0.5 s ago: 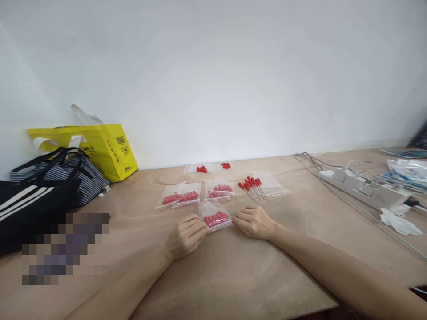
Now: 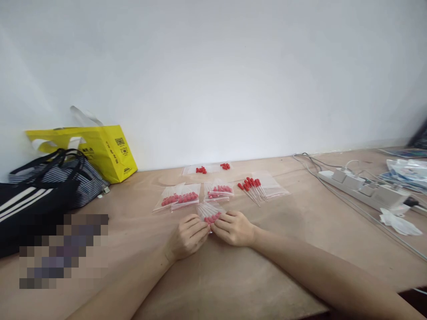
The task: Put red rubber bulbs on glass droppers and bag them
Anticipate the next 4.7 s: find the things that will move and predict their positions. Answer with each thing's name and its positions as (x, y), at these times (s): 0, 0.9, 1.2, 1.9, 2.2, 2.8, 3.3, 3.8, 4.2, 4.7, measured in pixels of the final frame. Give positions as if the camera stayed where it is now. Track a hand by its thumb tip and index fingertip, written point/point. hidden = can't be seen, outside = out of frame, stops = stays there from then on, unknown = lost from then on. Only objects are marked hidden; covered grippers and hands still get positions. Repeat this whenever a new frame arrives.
clear zip bag filled with red-bulb droppers: (211, 215) (212, 215) (211, 215) (212, 214) (210, 212) (213, 216) (231, 174) (225, 184) stops
empty clear zip bag: (271, 185) (271, 185) (271, 185) (271, 185) (271, 185) (271, 185) (271, 185) (264, 183) (267, 182) (232, 205)
left hand: (208, 230)/(212, 232) (206, 229)/(211, 231) (210, 229)/(216, 230) (205, 227)/(210, 228) (207, 228)/(212, 230) (206, 235)/(207, 235) (202, 228)/(206, 226) (202, 228)/(207, 226) (202, 228)/(208, 226) (191, 212)/(194, 199)
right hand: (215, 230)/(216, 230) (229, 222)/(225, 221) (223, 225)/(221, 225) (225, 222)/(223, 225) (215, 227)/(215, 229) (229, 220)/(226, 223) (244, 173)/(244, 177) (256, 174)/(259, 177) (271, 179)/(272, 179) (238, 187)/(237, 191)

